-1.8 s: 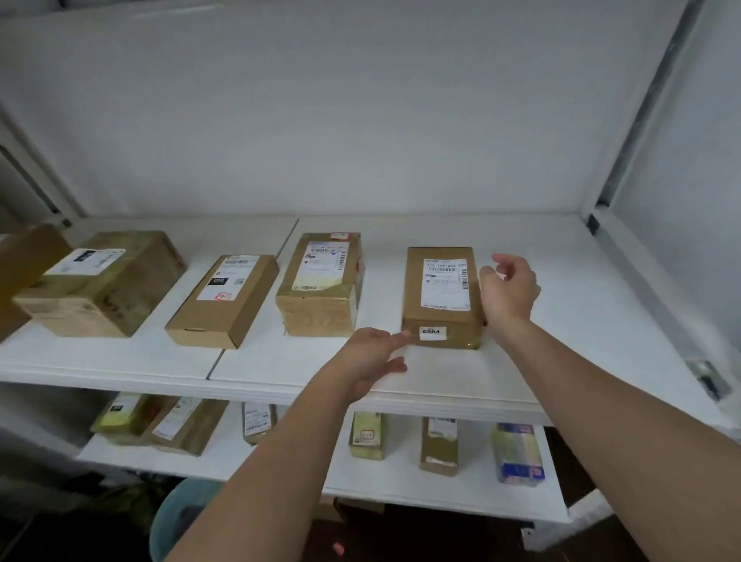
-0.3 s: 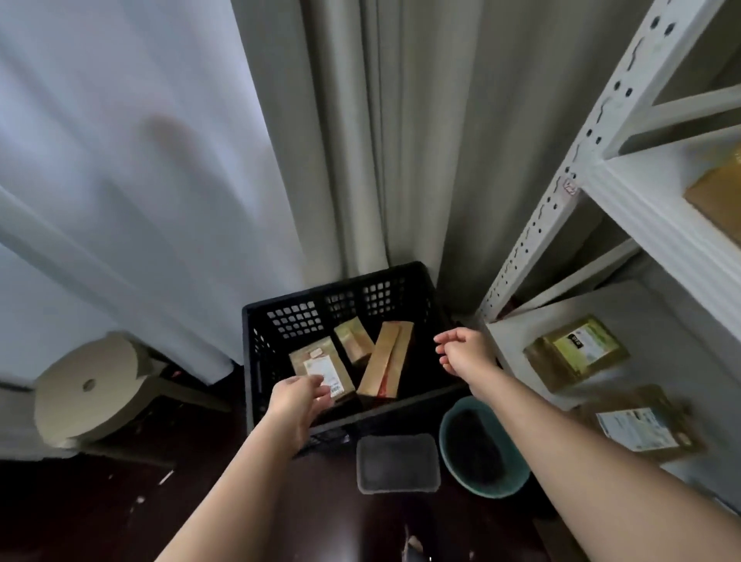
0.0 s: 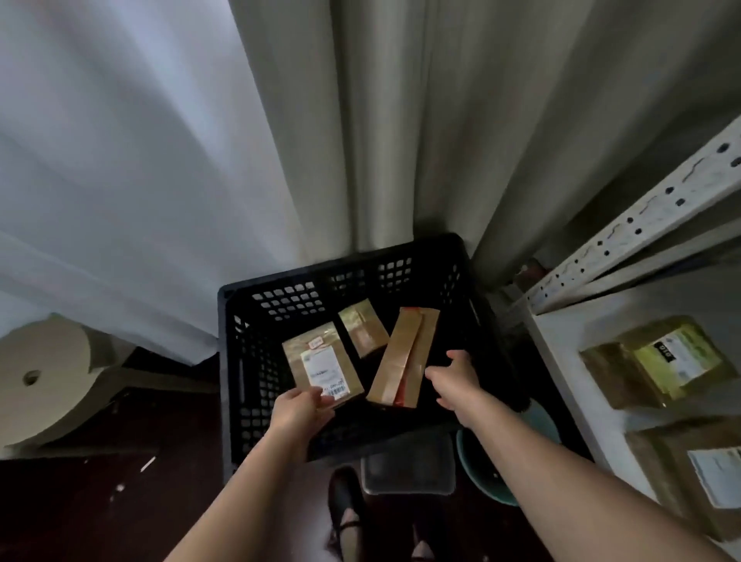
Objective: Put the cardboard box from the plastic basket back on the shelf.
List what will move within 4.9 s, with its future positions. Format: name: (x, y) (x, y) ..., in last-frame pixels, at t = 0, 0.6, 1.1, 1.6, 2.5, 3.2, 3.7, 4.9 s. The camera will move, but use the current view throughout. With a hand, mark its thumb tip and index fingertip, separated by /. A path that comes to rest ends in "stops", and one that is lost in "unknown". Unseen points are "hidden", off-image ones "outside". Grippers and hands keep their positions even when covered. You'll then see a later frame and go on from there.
large cardboard box with red tape: (404, 357) (409, 349) (405, 343) (379, 332) outside hidden hidden hidden
left hand: (319, 391)/(323, 392) (350, 399)/(361, 390) (361, 354)/(355, 367) (348, 336)/(360, 339) unknown
right hand: (425, 366)/(447, 351) (377, 365)/(429, 338) (403, 344)/(435, 310) (405, 340)/(419, 297) unknown

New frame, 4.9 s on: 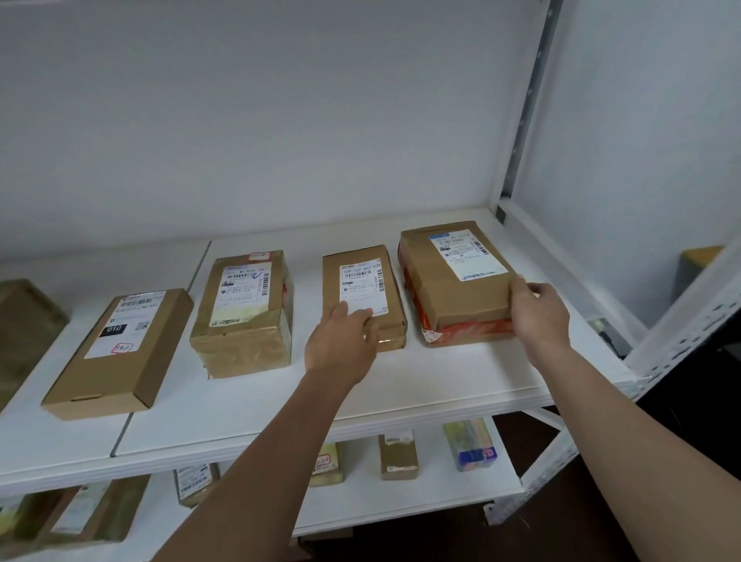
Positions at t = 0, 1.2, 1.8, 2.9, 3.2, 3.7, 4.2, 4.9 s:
large cardboard box with red tape: (460, 280) (512, 267) (499, 259) stops
brown cardboard box with small white number sticker: (364, 295) (363, 295) (377, 296) (403, 290) stops
tall cardboard box with white and yellow label: (243, 312) (243, 312) (243, 312) (252, 305) (234, 310) (260, 305) stops
flat cardboard box with 010 label: (120, 351) (120, 351) (120, 351) (117, 347) (93, 341) (77, 346) stops
wide taped cardboard box with printed symbols: (25, 336) (25, 336) (25, 336) (25, 336) (25, 336) (25, 336) outside outside
left hand: (370, 321)/(368, 305) (373, 329)/(361, 305) (348, 333)/(362, 305) (155, 403)/(159, 371) (114, 397)/(120, 368) outside outside outside
right hand: (518, 276)/(522, 288) (481, 286)/(512, 260) (395, 329)/(396, 307) (206, 350)/(219, 306) (170, 355)/(180, 315) (32, 332)/(27, 298) outside outside

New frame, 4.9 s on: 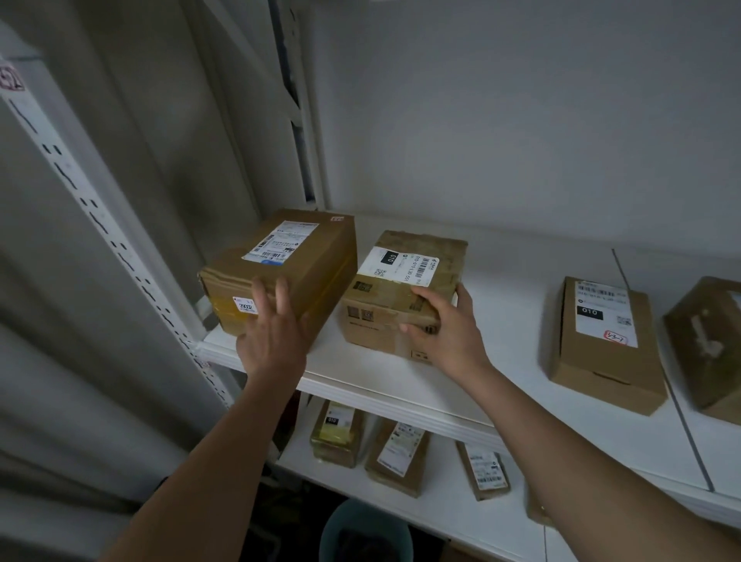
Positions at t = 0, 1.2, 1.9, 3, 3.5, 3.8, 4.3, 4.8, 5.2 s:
tall cardboard box with white and yellow label: (709, 344) (709, 344) (728, 344) (707, 353) stops
flat cardboard box with 010 label: (607, 340) (573, 324) (558, 321) (513, 314) stops
wide taped cardboard box with printed symbols: (404, 291) (389, 299) stops
left hand: (306, 310)/(278, 276) (536, 375)/(542, 351) (631, 378)/(554, 330) (445, 436)/(447, 426) outside outside outside outside outside
right hand: (401, 325)/(410, 285) (557, 377)/(538, 345) (731, 360)/outside (526, 390)/(514, 394) outside outside outside outside outside

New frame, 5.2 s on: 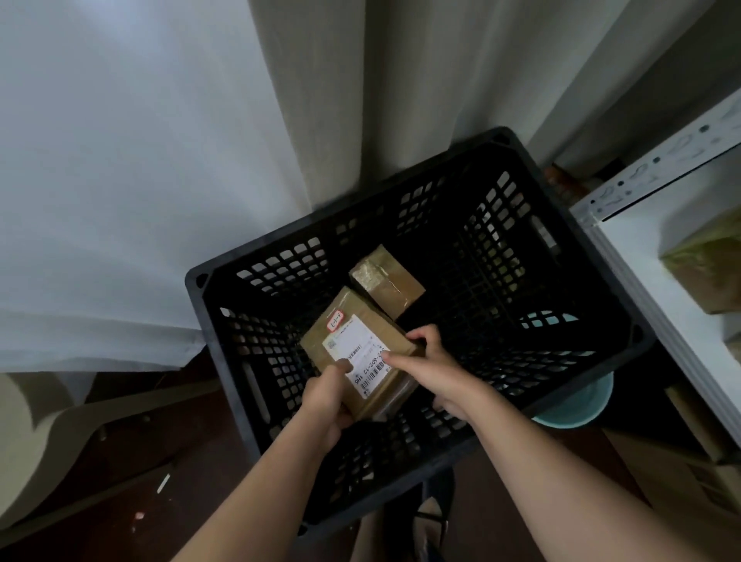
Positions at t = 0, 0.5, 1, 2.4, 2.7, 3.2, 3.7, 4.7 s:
cardboard box with red-bordered sticker and 3408 label: (360, 355) (412, 330) (429, 369) (362, 303) (396, 287) (611, 340) hidden hidden
small taped cardboard box with dotted side: (387, 282) (387, 282) (387, 282) (515, 235) outside hidden hidden hidden
left hand: (351, 365)/(350, 370) (392, 348)/(324, 309) (419, 378)/(388, 311) (392, 306)/(306, 319) (480, 322)/(318, 332) unknown
right hand: (380, 351)/(402, 336) (455, 318)/(454, 269) (475, 319)/(423, 285) (540, 267)/(544, 252) outside unknown

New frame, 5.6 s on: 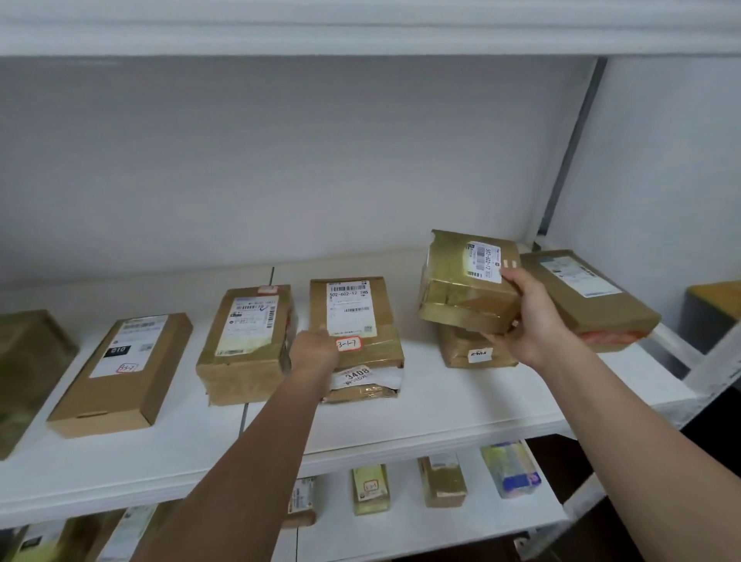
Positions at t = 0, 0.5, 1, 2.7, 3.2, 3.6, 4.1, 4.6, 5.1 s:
cardboard box with red-bordered sticker and 3408 label: (354, 335) (317, 333) (313, 335) (334, 327) (334, 327) (333, 327) (330, 321) (332, 318) (321, 320)
small taped cardboard box with dotted side: (470, 282) (418, 311) (417, 316) (417, 316) (417, 316) (417, 316) (415, 311) (416, 304) (416, 304)
brown cardboard box with small white number sticker: (477, 346) (477, 346) (477, 346) (478, 315) (482, 310) stops
tall cardboard box with white and yellow label: (248, 342) (248, 342) (248, 342) (248, 342) (248, 342) (248, 342) (248, 342) (232, 331) (214, 338)
left hand: (322, 325)/(322, 337) (279, 328)/(290, 345) (279, 327)/(277, 338) (294, 323)/(301, 338) (293, 328)/(299, 337) (291, 325)/(301, 338) (296, 312)/(293, 334) (255, 331)/(224, 326) (241, 354)/(207, 333)
right hand: (497, 271)/(488, 276) (424, 267)/(421, 278) (396, 287)/(395, 275) (451, 316)/(454, 294) (454, 307)/(453, 288) (404, 311)/(410, 273) (422, 329)/(403, 296) (339, 337)/(332, 289) (324, 354)/(309, 315)

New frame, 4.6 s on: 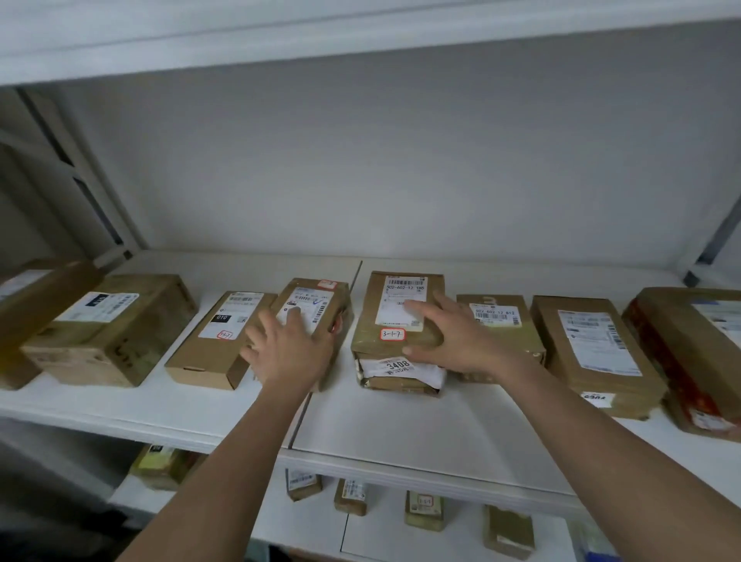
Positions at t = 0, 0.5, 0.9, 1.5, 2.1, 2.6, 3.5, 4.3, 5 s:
cardboard box with red-bordered sticker and 3408 label: (401, 328) (391, 327) (392, 330) (392, 329) (391, 327) (386, 327) (386, 327) hidden hidden
small taped cardboard box with dotted side: (500, 328) (500, 328) (500, 328) (489, 335) (489, 337) (487, 357) hidden hidden hidden
tall cardboard box with white and yellow label: (307, 321) (293, 324) (290, 319) (291, 324) (291, 324) (291, 324) (291, 324) hidden hidden
left hand: (324, 326)/(299, 316) (310, 345)/(286, 319) (327, 314)/(310, 293) (413, 355)/(389, 314) (387, 367)/(368, 314) (288, 418)/(283, 375) (84, 545)/(107, 528) outside/(103, 560) (169, 542)/(182, 532)
right hand: (405, 350)/(407, 297) (388, 363)/(380, 320) (409, 315)/(414, 281) (451, 333)/(471, 307) (469, 318)/(486, 302) (426, 370)/(407, 362) (200, 504)/(180, 521) (168, 535)/(154, 534) (244, 522)/(234, 516)

